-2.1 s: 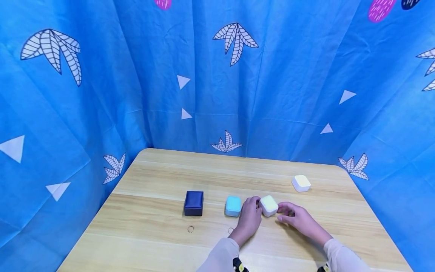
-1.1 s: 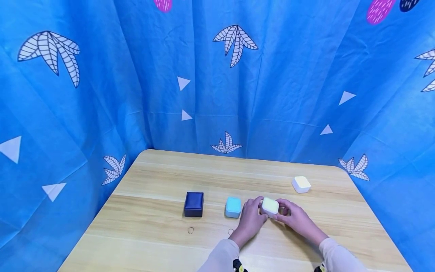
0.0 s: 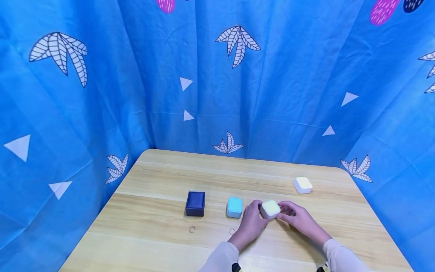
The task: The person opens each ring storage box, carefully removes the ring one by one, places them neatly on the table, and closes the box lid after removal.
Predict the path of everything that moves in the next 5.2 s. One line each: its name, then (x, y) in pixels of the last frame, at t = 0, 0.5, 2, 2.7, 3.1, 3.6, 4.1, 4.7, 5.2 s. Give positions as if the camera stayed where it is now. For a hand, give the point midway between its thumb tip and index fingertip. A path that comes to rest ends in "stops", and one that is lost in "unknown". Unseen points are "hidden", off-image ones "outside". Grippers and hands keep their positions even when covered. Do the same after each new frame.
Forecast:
right hand: (276, 210) (276, 210) (272, 211) (270, 210) (271, 208) (271, 202) (272, 200) (277, 205) (270, 212)

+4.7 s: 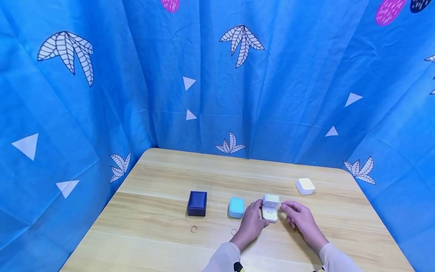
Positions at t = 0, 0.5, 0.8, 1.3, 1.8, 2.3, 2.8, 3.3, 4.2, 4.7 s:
thin silver ring: (270, 212) (270, 212) (269, 211) (269, 211) (269, 211) (270, 212) (270, 212) (272, 213) (270, 229) (270, 234)
right hand: (279, 206) (272, 212) (270, 211) (268, 212) (269, 212) (269, 212) (271, 212) (272, 214) (270, 229) (268, 234)

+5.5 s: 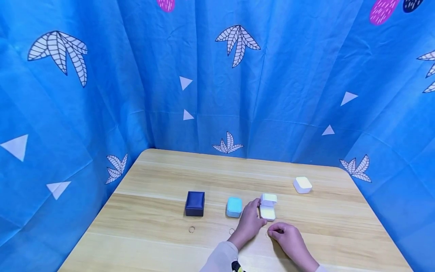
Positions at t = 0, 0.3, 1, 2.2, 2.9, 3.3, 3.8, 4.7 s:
right hand: (266, 234) (266, 234) (270, 216) (274, 196) (270, 197) (271, 198) (271, 199) (270, 205)

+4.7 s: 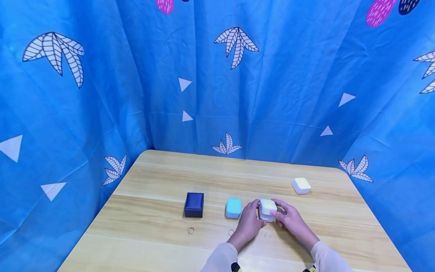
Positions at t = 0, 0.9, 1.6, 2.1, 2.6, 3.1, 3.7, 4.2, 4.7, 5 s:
left hand: (261, 213) (260, 212) (265, 209) (270, 197) (286, 189) (295, 188) (297, 187) stops
right hand: (269, 206) (269, 211) (271, 210) (282, 203) (298, 197) (307, 190) stops

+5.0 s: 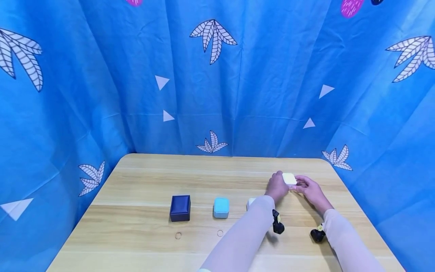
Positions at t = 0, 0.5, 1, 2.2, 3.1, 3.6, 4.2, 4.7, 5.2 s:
white ring box: (289, 181) (291, 183) (292, 188) (290, 200) (291, 208) stops
left hand: (285, 182) (285, 185) (286, 190) (283, 200) (285, 210) stops
right hand: (291, 182) (293, 181) (293, 187) (292, 199) (292, 207) (293, 207) (292, 207) (293, 206) (292, 202)

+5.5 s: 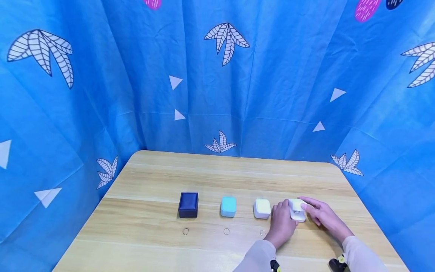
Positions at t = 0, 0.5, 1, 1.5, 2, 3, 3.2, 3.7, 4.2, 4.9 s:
right hand: (299, 202) (299, 198) (303, 196) (307, 202) (302, 211) (297, 212) stops

